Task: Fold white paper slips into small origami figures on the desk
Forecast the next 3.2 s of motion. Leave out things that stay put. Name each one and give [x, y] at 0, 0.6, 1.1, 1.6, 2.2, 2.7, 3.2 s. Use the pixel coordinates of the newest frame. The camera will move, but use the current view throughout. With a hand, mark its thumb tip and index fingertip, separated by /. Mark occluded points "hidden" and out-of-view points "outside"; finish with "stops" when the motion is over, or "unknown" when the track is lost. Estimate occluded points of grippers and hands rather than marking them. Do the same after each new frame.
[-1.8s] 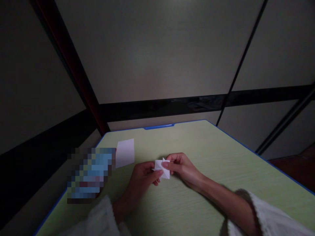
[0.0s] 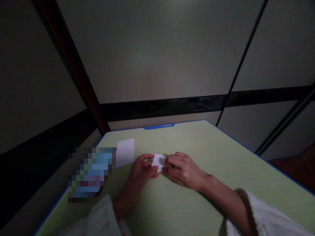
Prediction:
folded white origami paper: [158, 163] [163, 166] [163, 168] [163, 166] [164, 167] stops
left hand: [161, 166]/[155, 158] [155, 175]/[163, 168] [155, 174]/[164, 168] [155, 169]/[162, 171] [154, 174]/[164, 170] stops
right hand: [165, 171]/[168, 174] [166, 176]/[164, 177] [169, 169]/[167, 175] [169, 167]/[166, 171] [170, 167]/[166, 170] [168, 170]/[169, 168] [168, 171]/[169, 167]

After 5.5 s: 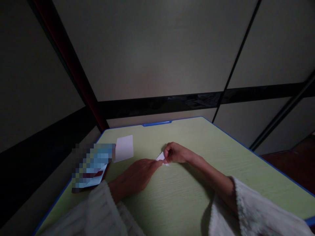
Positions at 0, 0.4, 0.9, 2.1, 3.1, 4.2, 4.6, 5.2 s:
folded white origami paper: [162, 159] [163, 159] [165, 159] [154, 158] [155, 158] [156, 159] stops
right hand: [164, 164]/[167, 161] [165, 164]/[169, 161] [164, 159]/[166, 155] [155, 155]/[157, 156] [157, 152]/[157, 156] [155, 152]/[157, 159] [157, 150]/[157, 157] [158, 148]/[159, 156]

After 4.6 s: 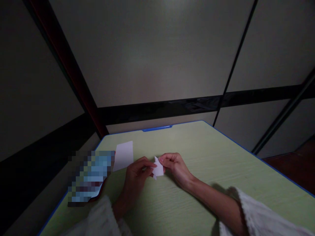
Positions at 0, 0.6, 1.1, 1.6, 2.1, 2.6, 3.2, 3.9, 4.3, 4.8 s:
folded white origami paper: [157, 168] [159, 167] [159, 167] [160, 170] [160, 169] [159, 172] [157, 166] [154, 162] [154, 164] [154, 168]
left hand: [154, 168]/[157, 169] [156, 166]/[157, 165] [155, 165]/[154, 163] [156, 167]/[151, 164] [155, 167]/[150, 162] [156, 167]/[152, 162] [153, 163]/[149, 155] [156, 167]/[152, 158] [156, 163]/[158, 164] [154, 162]/[154, 169]
right hand: [158, 158]/[158, 165] [159, 157]/[160, 165] [157, 158]/[160, 164] [155, 165]/[160, 168] [160, 155]/[161, 166] [154, 165]/[159, 171] [155, 161]/[158, 164] [153, 165]/[159, 167] [156, 163]/[158, 166] [155, 162]/[156, 166]

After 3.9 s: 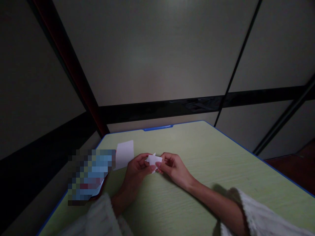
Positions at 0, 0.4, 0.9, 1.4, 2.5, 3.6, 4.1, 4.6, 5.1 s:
folded white origami paper: [155, 162] [155, 163] [155, 168] [155, 168] [154, 169] [155, 170] [155, 165] [154, 166] [154, 168]
left hand: [157, 166]/[153, 157] [157, 163]/[159, 163] [154, 161]/[155, 169] [154, 160]/[155, 167] [151, 160]/[154, 164] [154, 161]/[155, 169] [156, 161]/[157, 164] [154, 161]/[156, 164] [154, 160]/[155, 167]
right hand: [154, 164]/[160, 167] [157, 162]/[159, 165] [156, 161]/[157, 165] [155, 162]/[158, 165] [159, 165]/[153, 170] [159, 165]/[159, 174] [161, 162]/[159, 167] [162, 168]/[153, 166] [162, 169]/[154, 168]

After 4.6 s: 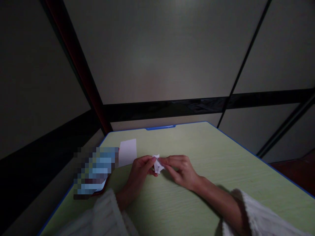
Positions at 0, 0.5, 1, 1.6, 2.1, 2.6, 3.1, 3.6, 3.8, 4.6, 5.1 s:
folded white origami paper: [157, 165] [158, 167] [158, 168] [161, 172] [160, 166] [160, 166] [160, 166] [160, 166] [160, 166] [160, 173] [159, 167]
left hand: [158, 159]/[159, 163] [157, 158]/[159, 165] [159, 159]/[159, 168] [163, 164]/[160, 175] [164, 168]/[161, 168] [165, 171]/[163, 171] [162, 166]/[161, 172] [162, 166]/[160, 172] [164, 166]/[161, 169] [161, 163]/[159, 173] [164, 164]/[162, 167]
right hand: [165, 167]/[156, 164] [165, 168]/[157, 166] [164, 169]/[159, 169] [161, 170]/[163, 178] [161, 165]/[163, 171] [163, 168]/[164, 171] [162, 170]/[164, 171] [161, 169]/[163, 173] [160, 171]/[163, 173] [160, 178]/[164, 178] [159, 170]/[164, 173]

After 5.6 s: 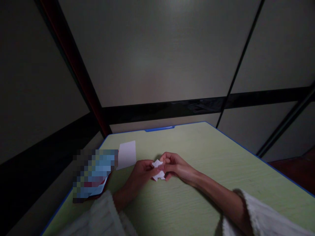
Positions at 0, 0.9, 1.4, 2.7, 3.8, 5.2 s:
left hand: [163, 168]/[162, 170] [160, 168]/[161, 170] [159, 168]/[159, 170] [159, 164]/[158, 168] [157, 161]/[155, 168] [154, 161]/[155, 167]
right hand: [159, 168]/[160, 165] [159, 168]/[162, 172] [159, 174]/[162, 172] [155, 169]/[159, 174] [153, 178]/[156, 181] [156, 172]/[159, 174]

